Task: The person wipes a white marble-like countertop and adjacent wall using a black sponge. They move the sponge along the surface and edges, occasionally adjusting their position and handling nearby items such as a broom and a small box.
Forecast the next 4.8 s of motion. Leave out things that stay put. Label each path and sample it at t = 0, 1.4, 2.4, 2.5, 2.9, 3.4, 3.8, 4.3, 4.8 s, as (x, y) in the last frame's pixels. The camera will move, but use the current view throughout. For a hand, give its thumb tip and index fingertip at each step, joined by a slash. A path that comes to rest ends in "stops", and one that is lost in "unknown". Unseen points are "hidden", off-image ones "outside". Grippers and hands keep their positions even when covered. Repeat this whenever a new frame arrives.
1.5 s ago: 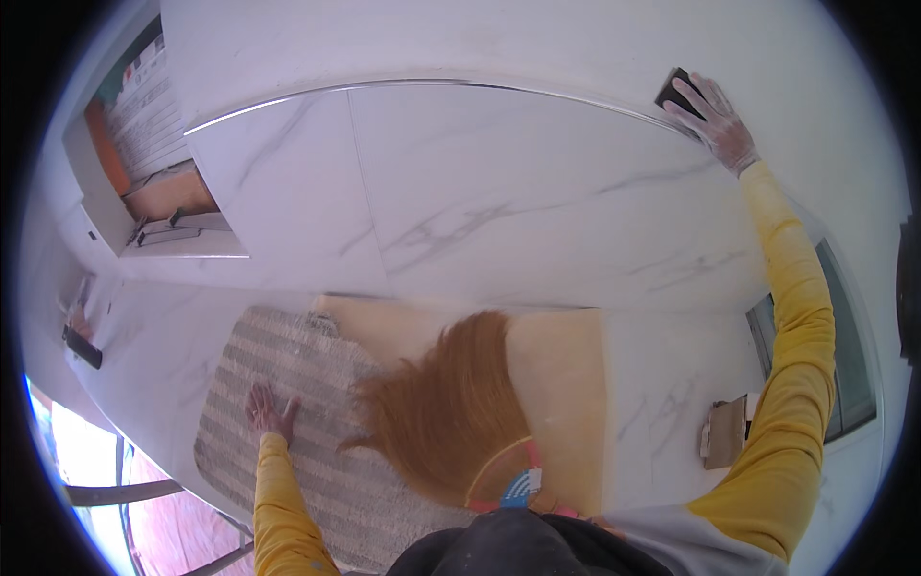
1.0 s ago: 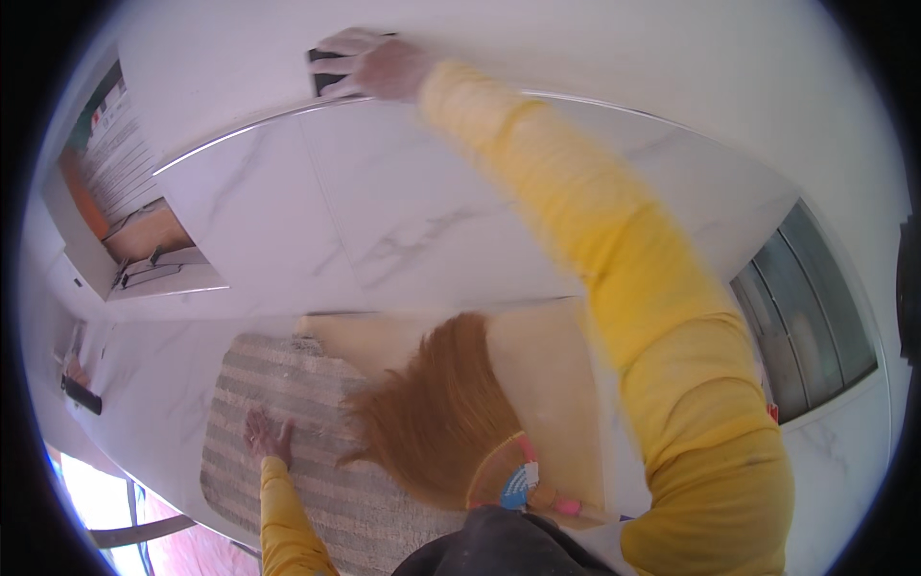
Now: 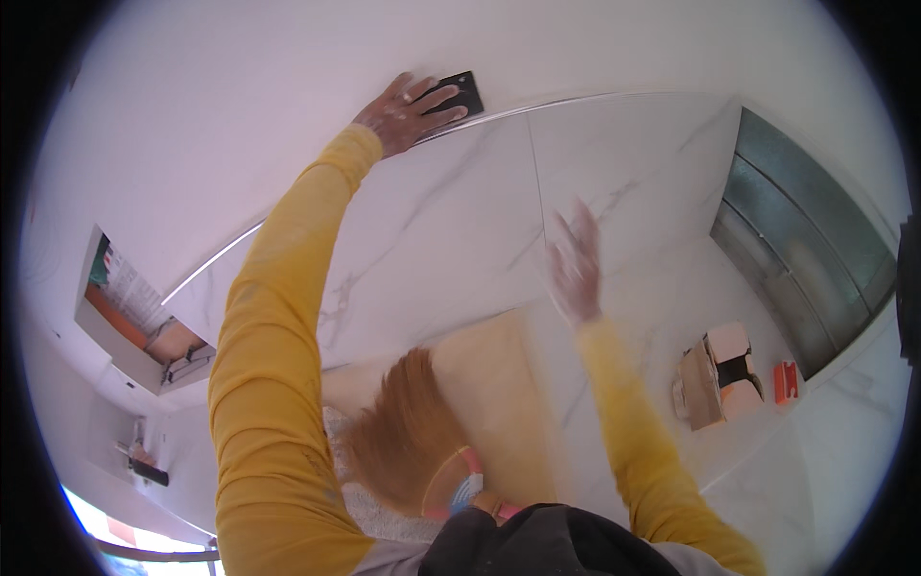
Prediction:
black sanding sponge: (449, 98) (479, 88) (334, 136) (270, 164) (487, 71) (304, 131) (575, 56) (330, 129) (476, 85)
left hand: (420, 127)/(463, 106) (458, 111)/(503, 103) (325, 169)/(354, 146) (272, 194)/(291, 167) (470, 103)/(504, 89) (305, 167)/(330, 141) (551, 83)/(584, 72) (322, 167)/(346, 137) (454, 113)/(494, 97)
right hand: (552, 246)/(557, 215) (604, 376)/(618, 354) (596, 374)/(609, 353) (590, 374)/(603, 354) (591, 377)/(605, 355) (593, 374)/(606, 353) (595, 373)/(606, 354) (596, 374)/(608, 354) (607, 372)/(615, 352)

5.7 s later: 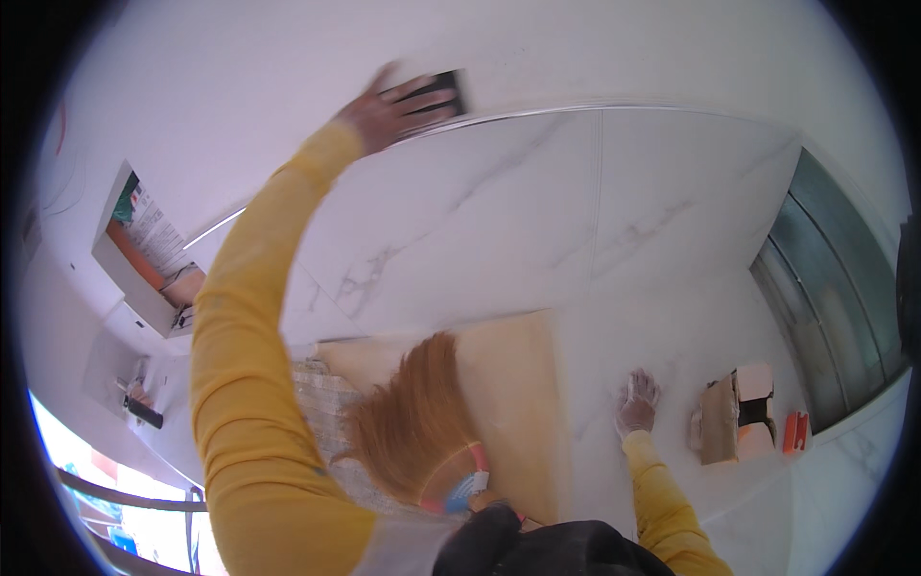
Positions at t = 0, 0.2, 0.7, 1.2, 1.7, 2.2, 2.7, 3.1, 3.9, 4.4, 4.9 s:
black sanding sponge: (430, 98) (360, 111) (626, 75) (403, 59) (530, 373) (604, 176) (672, 68) (770, 104) (712, 75) (707, 75) (722, 82)
left hand: (404, 128)/(448, 111) (338, 146)/(374, 124) (596, 98)/(639, 92) (370, 99)/(410, 64) (507, 362)/(508, 350) (541, 174)/(507, 137) (460, 112)/(438, 41) (452, 112)/(426, 39) (448, 110)/(424, 38) unknown
right hand: (623, 389)/(634, 372) (620, 391)/(631, 373) (623, 393)/(633, 377) (614, 388)/(626, 369) (523, 407)/(537, 376) (585, 194)/(626, 164) (640, 45)/(685, 59) (760, 81)/(778, 91) (687, 58)/(725, 69) (677, 58)/(717, 68) (702, 61)/(735, 77)

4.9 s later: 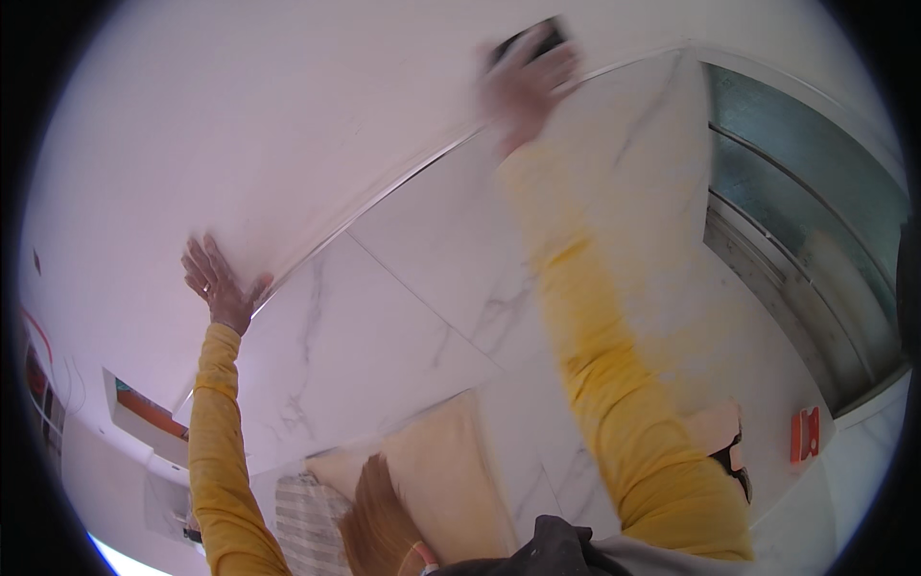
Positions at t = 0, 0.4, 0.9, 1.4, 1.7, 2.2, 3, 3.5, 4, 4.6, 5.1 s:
black sanding sponge: (531, 48) (666, 8) (489, 71) (384, 132) outside (410, 90) (406, 112) (331, 436) (467, 530) stops
right hand: (483, 42)/(551, 27) outside/(676, 3) (451, 71)/(511, 51) (346, 141)/(404, 95) outside (384, 98)/(447, 59) (395, 74)/(485, 73) (332, 456)/(342, 409) (355, 552)/(351, 527) outside outside

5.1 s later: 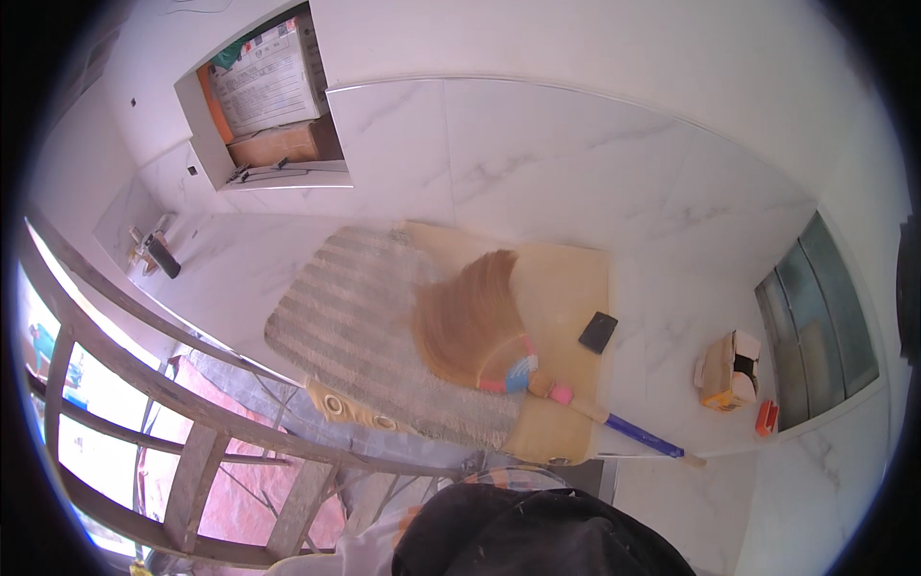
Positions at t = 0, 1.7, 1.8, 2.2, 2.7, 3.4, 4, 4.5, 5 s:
left hand: (530, 465)/(532, 463) (393, 531)/(396, 533) (392, 532)/(395, 534) (398, 536)/(402, 538) (401, 526)/(406, 529) (436, 497)/(443, 496) (412, 505)/(422, 501) (370, 519)/(379, 516) (401, 490)/(410, 487)
right hand: (595, 497)/(592, 506) (550, 480)/(541, 489) (549, 479)/(540, 487) (548, 478)/(538, 486) (564, 494)/(552, 501) (598, 506)/(583, 513) (591, 549)/(582, 546) (578, 549)/(570, 547) (607, 385)/(611, 380)

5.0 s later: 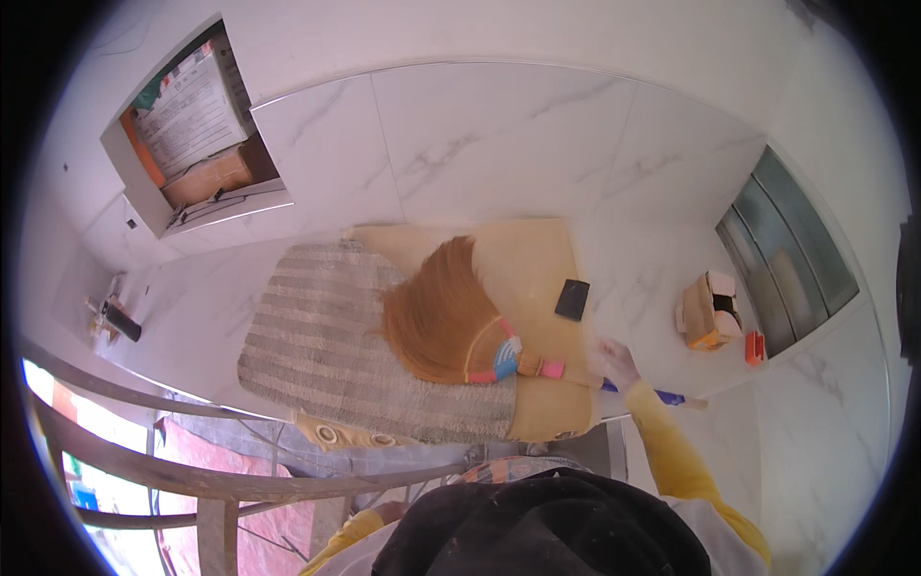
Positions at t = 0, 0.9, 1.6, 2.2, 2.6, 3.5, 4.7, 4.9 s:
black sanding sponge: (573, 300) (593, 299) (492, 319) (427, 228) (455, 39) (463, 54) (405, 115) (374, 184)
left hand: (416, 502)/(423, 496) (459, 497)/(458, 485) (471, 289)/(465, 280) (434, 270)/(440, 268) (313, 277)/(294, 277) (305, 302)/(286, 297) (283, 290)/(291, 281) (354, 206)/(359, 199)
right hand: (593, 353)/(595, 347) (583, 291)/(585, 284) (483, 319)/(468, 310) (444, 219)/(435, 216) (460, 49)/(457, 38) (465, 56)/(469, 47) (409, 107)/(407, 107) (380, 175)/(379, 171)

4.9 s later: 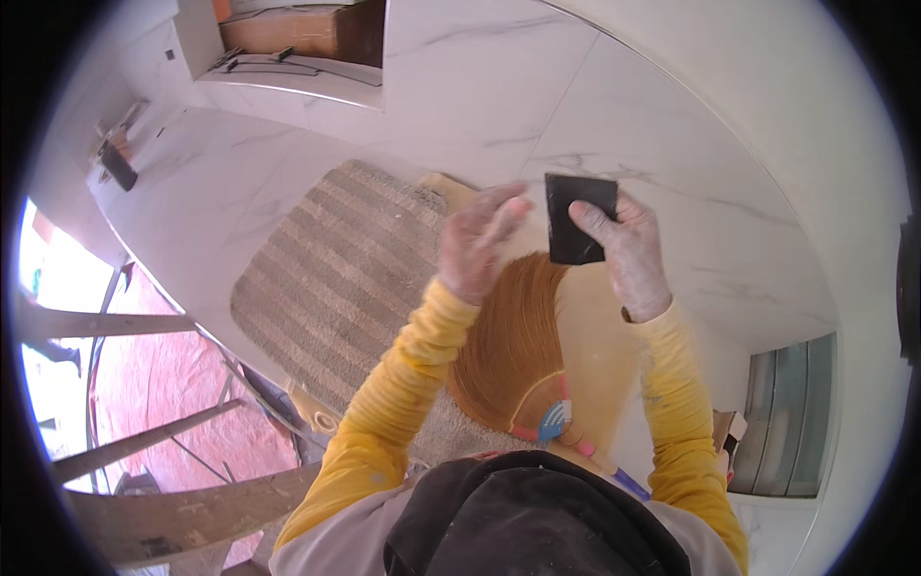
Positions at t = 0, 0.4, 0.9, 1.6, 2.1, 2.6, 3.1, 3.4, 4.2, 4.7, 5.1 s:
black sanding sponge: (580, 219) (565, 237) (726, 104) (593, 20) outside (638, 33) (631, 39) outside (706, 89) (715, 104) outside
left hand: (508, 204)/(513, 192) (529, 181)/(538, 206) (457, 178)/(442, 159) unknown
right hand: (585, 203)/(577, 188) (569, 217)/(558, 205) (722, 116)/(725, 101) (594, 23)/(594, 16) outside (627, 32)/(628, 30) (628, 36)/(629, 31) outside (700, 89)/(697, 83) (715, 103)/(715, 96) outside

